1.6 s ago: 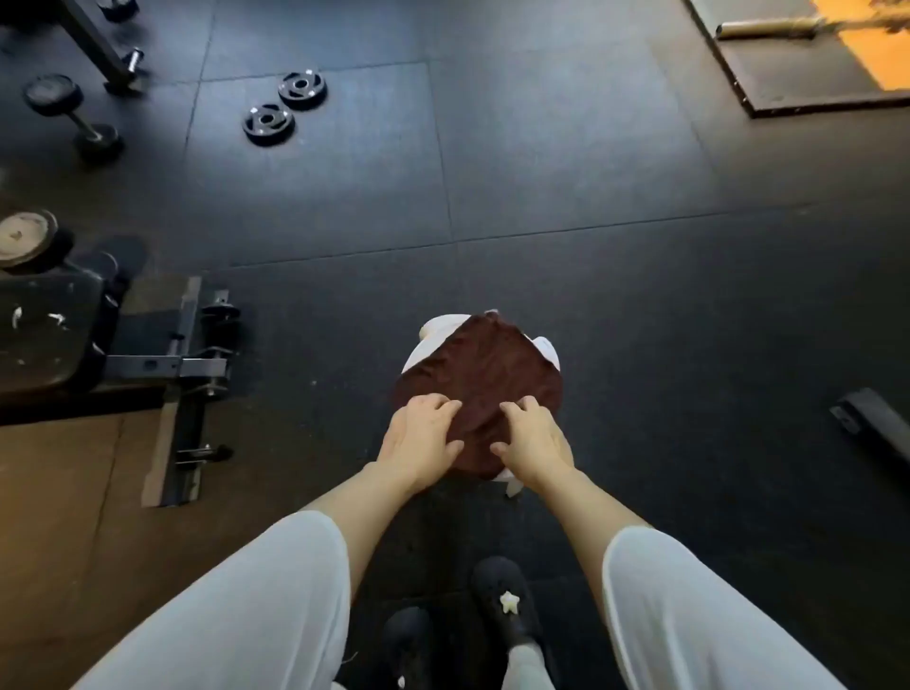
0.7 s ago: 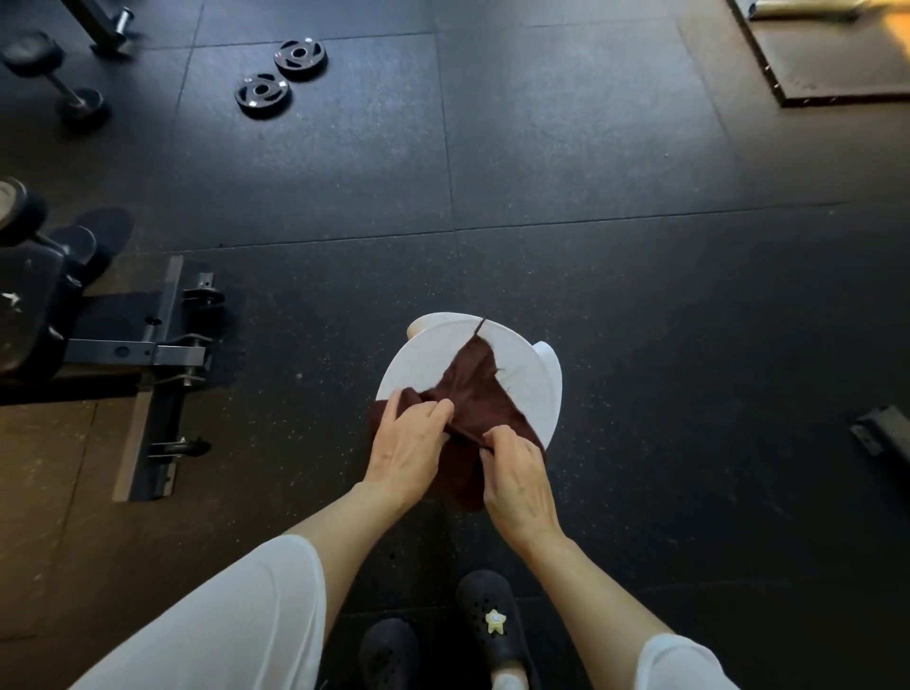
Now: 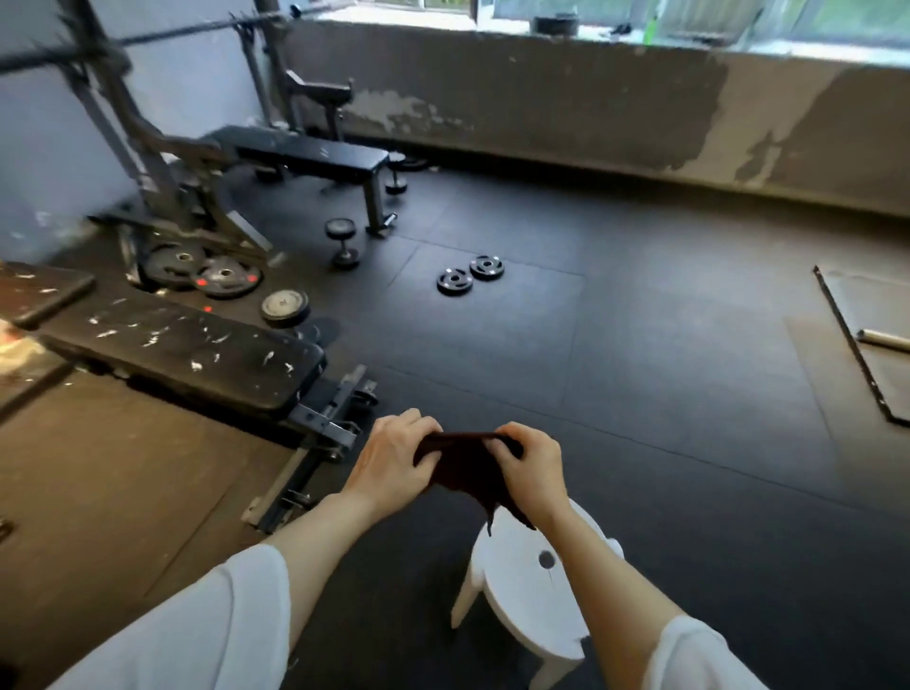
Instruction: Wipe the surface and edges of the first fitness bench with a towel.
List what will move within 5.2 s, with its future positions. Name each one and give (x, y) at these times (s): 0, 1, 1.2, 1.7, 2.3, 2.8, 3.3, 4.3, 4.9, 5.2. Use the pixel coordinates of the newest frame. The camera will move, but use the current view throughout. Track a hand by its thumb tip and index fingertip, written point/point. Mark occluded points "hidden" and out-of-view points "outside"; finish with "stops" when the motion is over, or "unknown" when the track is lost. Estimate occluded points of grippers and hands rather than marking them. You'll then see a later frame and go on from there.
brown towel: (471, 469) (285, 254) (312, 216) (406, 162) (396, 123) (375, 115) (356, 122) (361, 158) stops
left hand: (434, 453)/(438, 444) (275, 214)/(279, 204) (308, 176)/(306, 169) (387, 129)/(388, 127) (366, 114)/(369, 110) (356, 107)/(354, 99) (345, 122)/(351, 121) (350, 168)/(355, 163) stops
right hand: (490, 439)/(486, 448) (298, 245)/(288, 215) (296, 222)/(331, 165) (414, 153)/(404, 120) (399, 117)/(387, 97) (377, 111)/(369, 99) (361, 131)/(360, 123) (355, 163)/(354, 163) stops

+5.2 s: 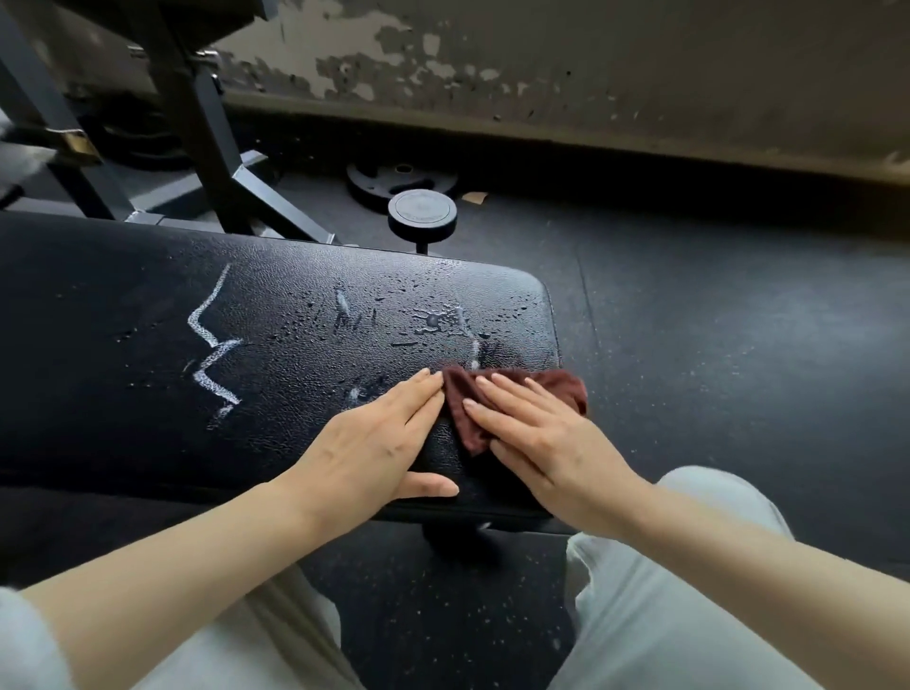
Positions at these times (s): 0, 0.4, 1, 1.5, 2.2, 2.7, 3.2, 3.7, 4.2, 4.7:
brown towel: (512, 403) (507, 367) (513, 343) (511, 310) (430, 309) (456, 298) (481, 301) (453, 343) (395, 402) (446, 409)
left hand: (458, 476)/(427, 395) (461, 476)/(428, 402) (471, 402)/(438, 366) (450, 390)/(432, 355) (397, 386)/(384, 356) (389, 394)/(380, 359) (391, 397)/(378, 361) (363, 432)/(349, 401) (325, 479)/(303, 439) (320, 487)/(308, 433)
right hand: (487, 437)/(464, 402) (481, 393)/(460, 360) (475, 364)/(449, 330) (447, 311)/(432, 282) (368, 320)/(343, 293) (388, 302)/(377, 268) (419, 305)/(404, 273) (389, 359)/(362, 320) (323, 433)/(292, 388) (374, 438)/(343, 390)

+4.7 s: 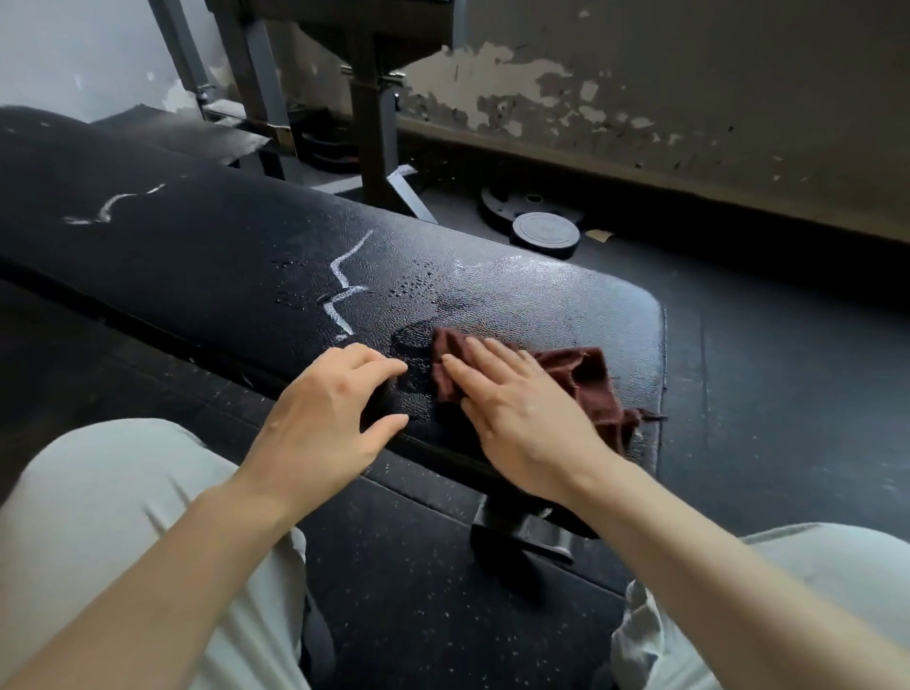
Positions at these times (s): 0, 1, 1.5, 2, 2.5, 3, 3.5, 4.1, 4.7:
brown towel: (533, 387) (582, 445) (508, 377) (451, 335) (470, 304) (477, 270) (478, 253) (444, 239) (397, 233)
left hand: (400, 423)/(402, 372) (424, 434)/(428, 398) (374, 409)/(367, 369) (353, 393)/(342, 352) (371, 361)/(358, 328) (384, 301)/(371, 269) (372, 293)/(366, 269) (340, 296)/(330, 262) (294, 294)/(281, 253)
right hand: (459, 393)/(441, 345) (553, 502)/(515, 441) (455, 406)/(419, 367) (399, 357)/(371, 326) (417, 324)/(389, 293) (417, 279)/(403, 250) (423, 262)/(412, 236) (383, 247)/(375, 224) (338, 235)/(332, 207)

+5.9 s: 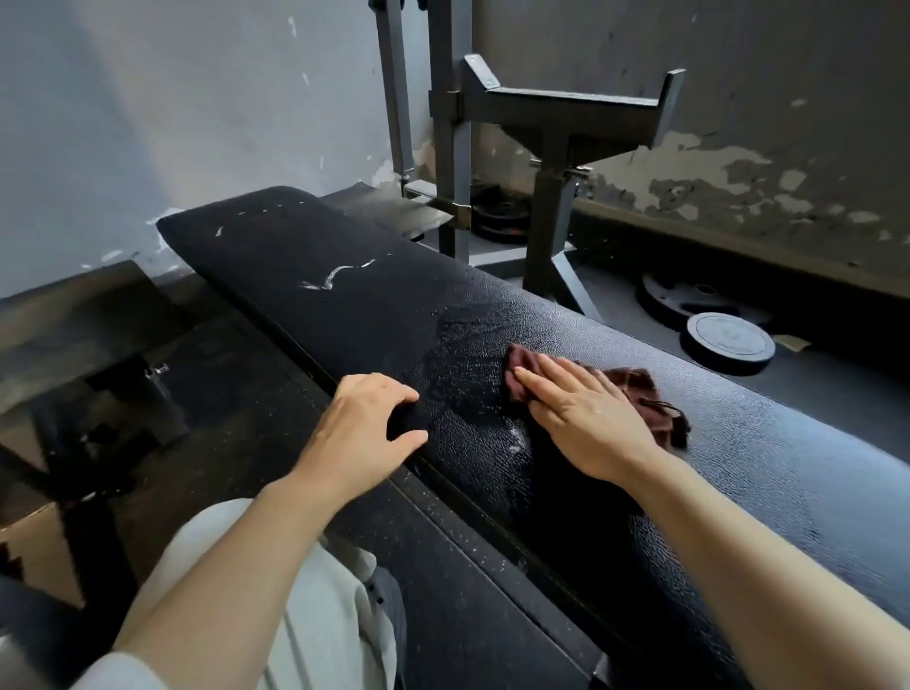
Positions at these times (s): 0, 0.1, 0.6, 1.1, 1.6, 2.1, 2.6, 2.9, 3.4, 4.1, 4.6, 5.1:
brown towel: (594, 398) (602, 403) (530, 444) (471, 430) (429, 425) (405, 387) (425, 370) (452, 409) (517, 461) (469, 400) (456, 403) (409, 385)
left hand: (425, 426)/(418, 388) (417, 432)/(411, 392) (394, 429)/(394, 390) (373, 400)/(391, 372) (425, 420)/(468, 388) (430, 422)/(444, 377) (461, 398)/(460, 350) (479, 451)/(486, 386) (555, 517)/(555, 436) (497, 424)/(509, 383) (497, 440)/(491, 367) (401, 406)/(431, 365)
right hand: (527, 398)/(513, 359) (533, 403)/(522, 361) (465, 467)/(441, 412) (402, 442)/(387, 393) (506, 409)/(488, 375) (479, 413)/(466, 390) (503, 385)/(503, 338) (555, 409)/(533, 370) (646, 450)/(618, 449) (639, 462)/(623, 455) (544, 435)/(541, 426) (504, 404)/(492, 378)

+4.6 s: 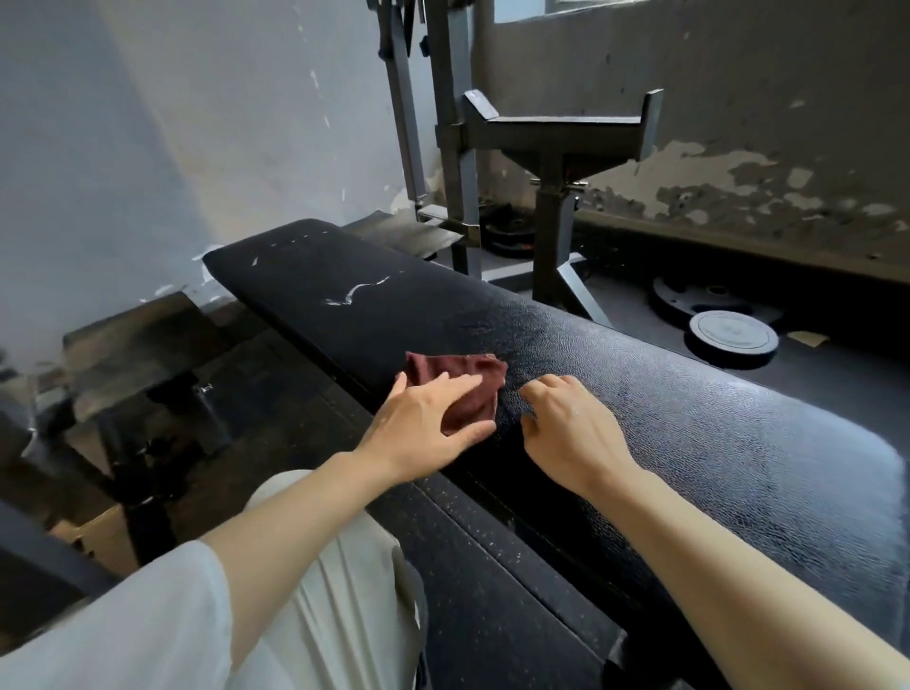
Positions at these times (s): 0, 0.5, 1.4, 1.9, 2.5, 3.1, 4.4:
brown towel: (452, 390) (416, 381) (458, 316) (490, 307) (490, 294) (445, 300) (372, 353)
left hand: (487, 420)/(482, 358) (409, 399)/(435, 363) (460, 328)/(478, 303) (495, 319)/(517, 297) (492, 300)/(509, 280) (450, 311)/(463, 287) (384, 366)/(393, 337)
right hand: (528, 414)/(528, 408) (497, 392)/(487, 371) (502, 350)/(505, 346) (514, 333)/(525, 350) (517, 342)/(524, 351) (517, 346)/(527, 353) (493, 422)/(488, 417)

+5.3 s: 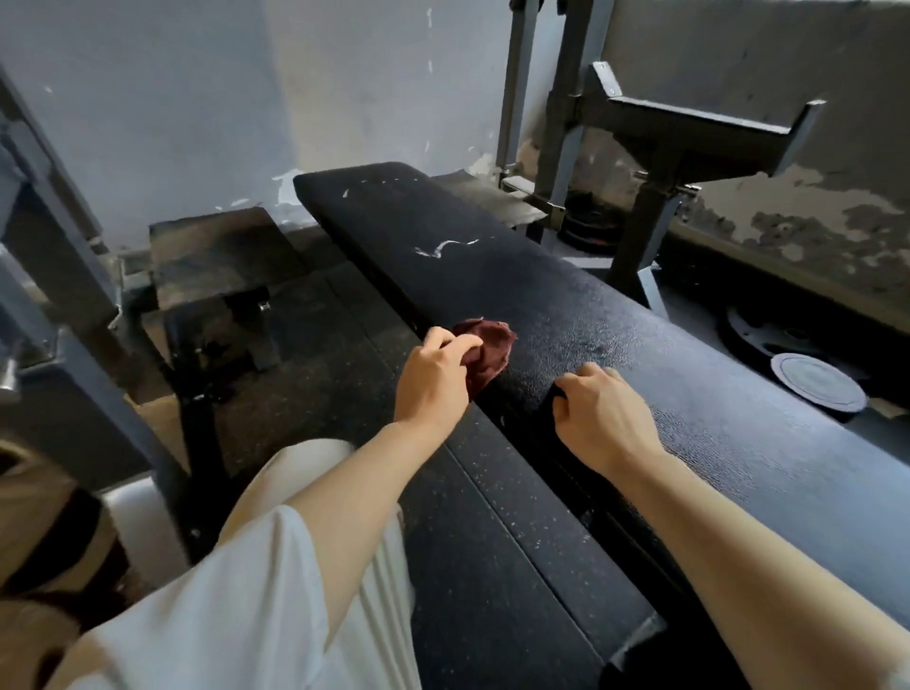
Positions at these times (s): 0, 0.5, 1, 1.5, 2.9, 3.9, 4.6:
brown towel: (479, 354) (434, 359) (449, 383) (458, 400) (475, 412) (494, 435) (511, 466)
left hand: (457, 364)/(474, 336) (449, 378)/(439, 347) (455, 393)/(452, 370) (462, 407)/(460, 383) (486, 422)/(483, 397) (496, 445)/(500, 422) (518, 485)/(517, 459)
right hand: (561, 393)/(564, 402) (524, 379)/(532, 385) (529, 387)/(526, 373) (538, 402)/(531, 373) (552, 436)/(545, 401) (593, 465)/(581, 433) (632, 484)/(616, 457)

